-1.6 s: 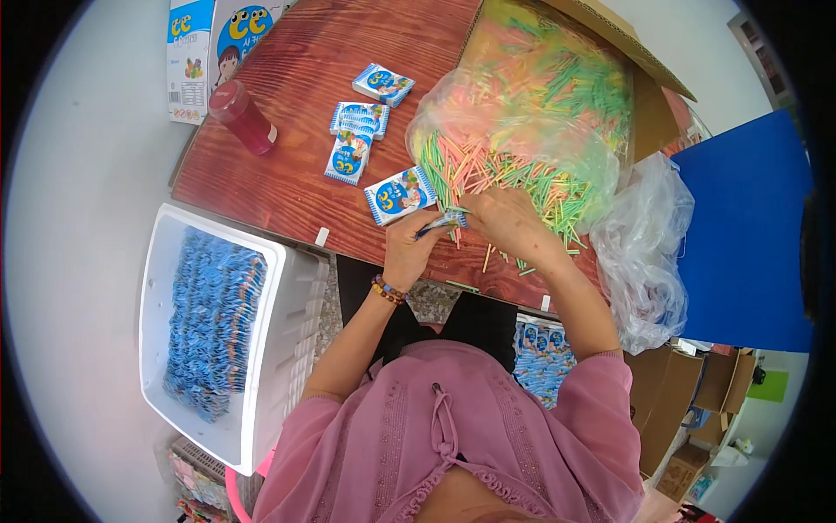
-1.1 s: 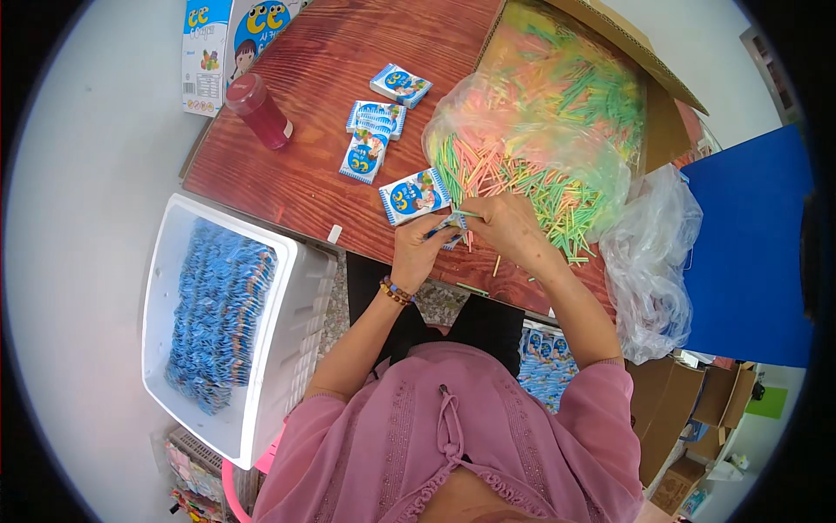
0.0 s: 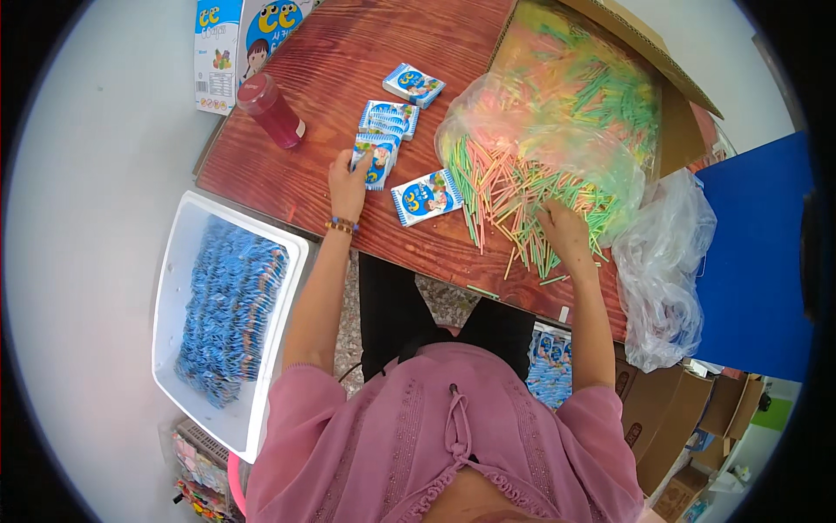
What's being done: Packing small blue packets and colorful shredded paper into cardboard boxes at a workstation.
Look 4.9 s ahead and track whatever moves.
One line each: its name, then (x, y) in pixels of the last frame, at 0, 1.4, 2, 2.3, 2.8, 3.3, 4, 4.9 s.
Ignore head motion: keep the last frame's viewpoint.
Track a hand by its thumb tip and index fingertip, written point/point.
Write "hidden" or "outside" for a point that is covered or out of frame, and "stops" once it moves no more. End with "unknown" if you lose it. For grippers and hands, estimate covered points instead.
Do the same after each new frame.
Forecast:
small blue and white candy packet: (426, 196) (430, 191) (442, 190) (455, 210) (454, 232) (449, 238) (447, 237) (434, 246)
left hand: (370, 156)/(367, 158) (404, 192)/(396, 192) (421, 198)/(423, 185) (438, 203)/(443, 200) (437, 224)/(442, 220) (432, 228)/(439, 225) (421, 230)/(434, 230) (414, 241)/(423, 239)
right hand: (539, 213)/(547, 215) (489, 227)/(490, 218) (486, 183)/(487, 170) (481, 205)/(478, 204) (476, 231)/(472, 229) (475, 235)/(482, 248) (465, 258)/(465, 244) (471, 182)/(482, 176)

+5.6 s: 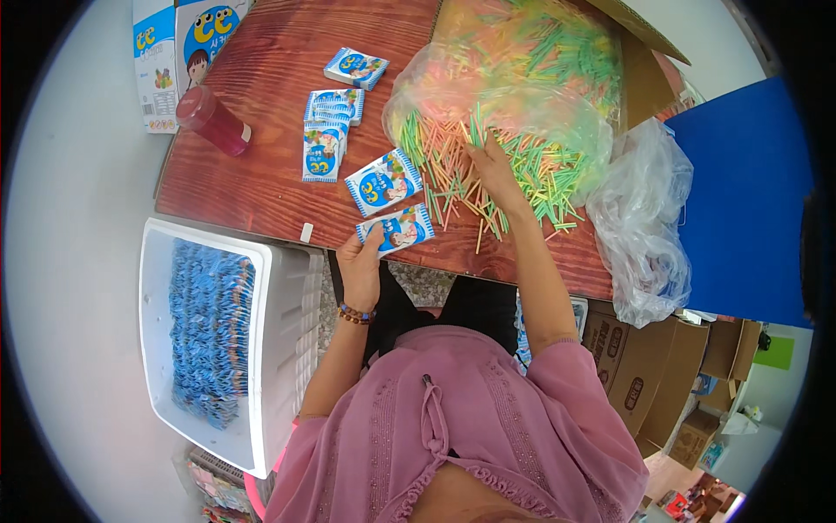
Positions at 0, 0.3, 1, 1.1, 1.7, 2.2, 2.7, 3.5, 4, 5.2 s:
small blue and white candy packet: (396, 230) (395, 229) (419, 204) (425, 200) (423, 202) (424, 203) (415, 198) (379, 186) (340, 185) (316, 163)
bunch of green and yellow candy sticks: (475, 133) (484, 144) (505, 157) (500, 165) (476, 182) (473, 188) (445, 194) hidden hidden hidden
left hand: (376, 231)/(384, 225) (375, 230)/(382, 224) (391, 203)/(403, 201) (399, 200)/(411, 198) (399, 202)/(413, 195) (396, 201)/(406, 193) (386, 203)/(399, 184) (358, 197)/(376, 179) (328, 196)/(333, 180) (366, 183)/(353, 185)
right hand: (469, 144)/(475, 134) (474, 153)/(471, 149) (519, 147)/(513, 140) (516, 154)/(511, 147) (496, 172)/(485, 165) (489, 178)/(482, 173) (466, 178)/(440, 150) (457, 150)/(430, 141) (357, 174)/(353, 176) (424, 166)/(426, 157)

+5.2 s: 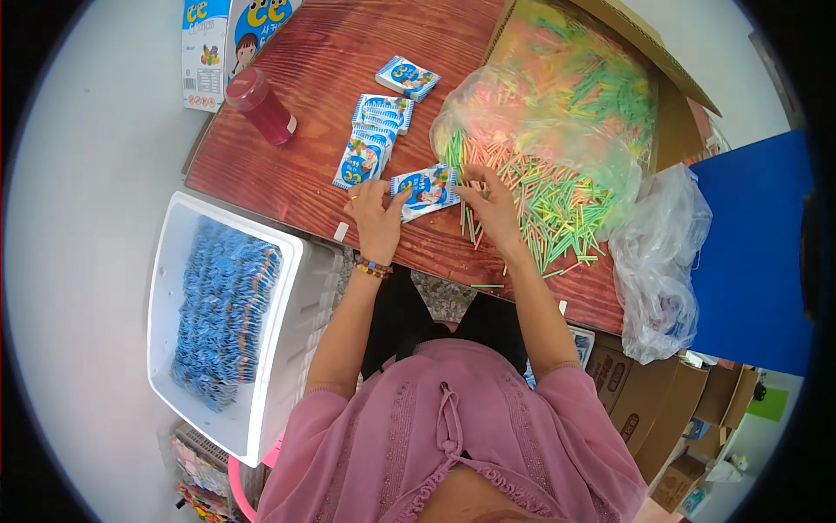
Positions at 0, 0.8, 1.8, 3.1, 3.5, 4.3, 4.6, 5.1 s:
small blue and white candy packet: (425, 188) (443, 232) (440, 236) (436, 240) (433, 241) (432, 240) (430, 239) (442, 229)
bunch of green and yellow candy sticks: hidden hidden hidden hidden hidden (581, 194) (589, 197) (561, 192)
left hand: (402, 192)/(389, 193) (423, 223)/(430, 219) (419, 229)/(429, 232) (416, 232)/(425, 231) (412, 233)/(423, 231) (414, 232)/(424, 229) (413, 233)/(423, 230) (421, 226)/(432, 225)
right hand: (461, 184)/(463, 175) (474, 228)/(474, 232) (533, 229)/(534, 223) (564, 206)/(576, 204) (594, 224)/(597, 213) (592, 212)/(587, 200) (582, 192)/(577, 192) (571, 183)/(563, 179)

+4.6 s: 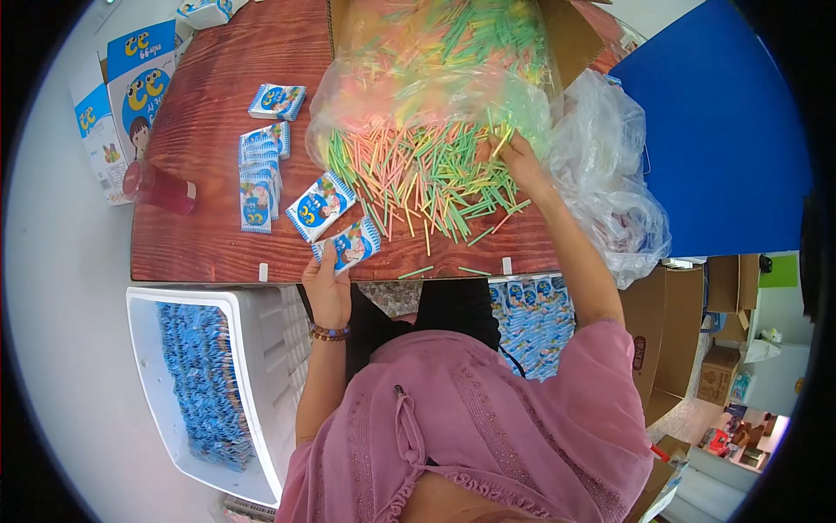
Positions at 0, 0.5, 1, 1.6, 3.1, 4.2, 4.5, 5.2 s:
small blue and white candy packet: (347, 246) (353, 233) (375, 205) (379, 197) (362, 172) (373, 194) stops
bunch of green and yellow candy sticks: (500, 143) (465, 149) (434, 153) (410, 170) hidden hidden hidden hidden
single green candy stick: hidden hidden hidden hidden hidden (444, 143) (403, 169) hidden
left hand: (327, 247)/(336, 241) (329, 239)/(340, 234) (346, 208)/(358, 204) (350, 199)/(362, 191) (335, 180)/(345, 170) (341, 199)/(353, 182) (348, 198)/(360, 184) (350, 202)/(363, 184)
right hand: (491, 140)/(486, 142) (472, 136)/(462, 136) (433, 142)/(410, 159) (402, 169)/(388, 155) (427, 232)/(440, 230) (424, 157)/(429, 150) (399, 179)/(395, 172) (398, 200)/(403, 199)

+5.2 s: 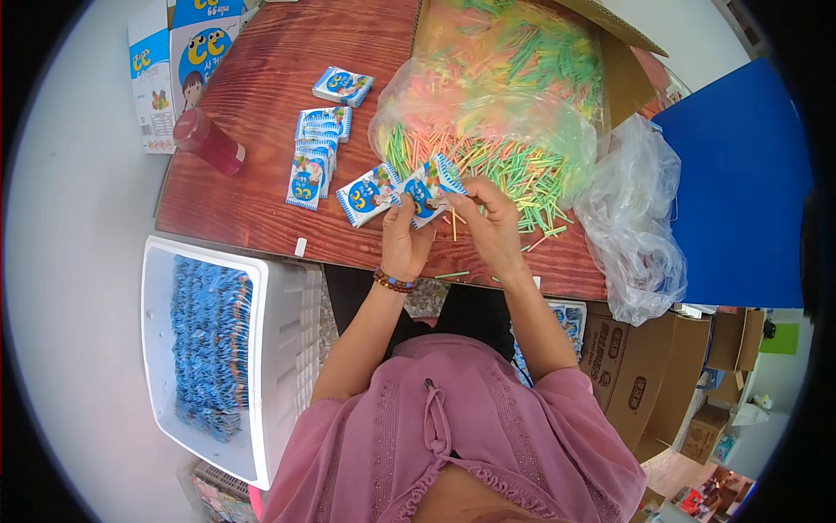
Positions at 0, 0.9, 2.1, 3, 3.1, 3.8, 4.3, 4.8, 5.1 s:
small blue and white candy packet: (428, 190) (416, 209) (390, 224) (375, 235) (369, 235) (303, 179) (311, 182) (306, 187) (305, 190)
left hand: (404, 196)/(418, 182) (415, 213)/(416, 200) (392, 230)/(389, 213) (380, 237)/(380, 225) (373, 237)/(373, 225) (306, 181)/(295, 177) (311, 181)/(290, 168) (315, 202)/(286, 186) (340, 202)/(317, 182)
right hand: (451, 202)/(456, 203) (424, 197)/(421, 197) (406, 200)/(407, 195) (388, 211)/(384, 207) (380, 211)/(378, 207) (475, 159)/(481, 161) (389, 181)/(406, 176) (405, 166)/(412, 165) (412, 166)/(411, 165)

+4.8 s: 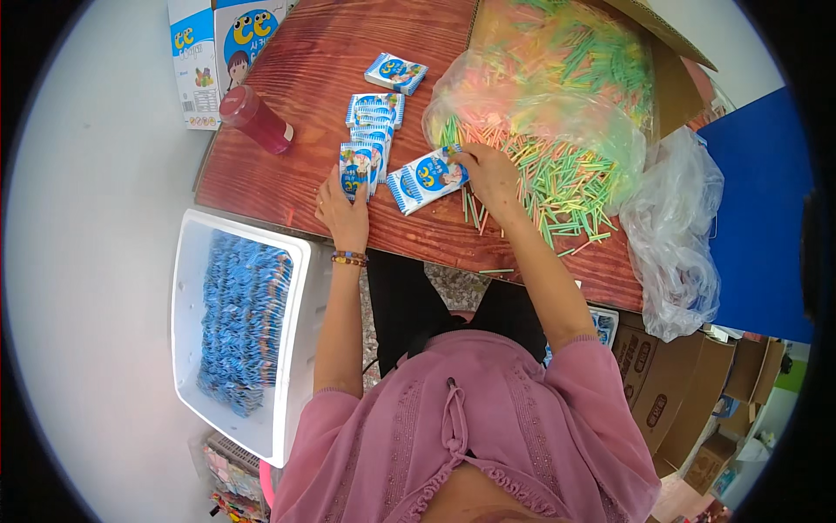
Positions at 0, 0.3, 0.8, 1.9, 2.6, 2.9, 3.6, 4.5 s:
small blue and white candy packet: (432, 175) (434, 178) (444, 187) (461, 230) (446, 237) (446, 237) (444, 237) (474, 208)
left hand: (364, 185)/(335, 167) (391, 187)/(368, 166) (421, 184)/(415, 168) (437, 220)/(444, 220) (424, 228)/(433, 229) (422, 228)/(432, 230) (423, 228)/(431, 226) (446, 202)/(457, 203)
right hand: (458, 157)/(464, 157) (465, 158)/(464, 156) (478, 173)/(471, 173) (479, 255)/(478, 246) (563, 194)/(545, 177) (555, 188)/(539, 175) (549, 165)/(544, 158) (566, 162)/(550, 151)

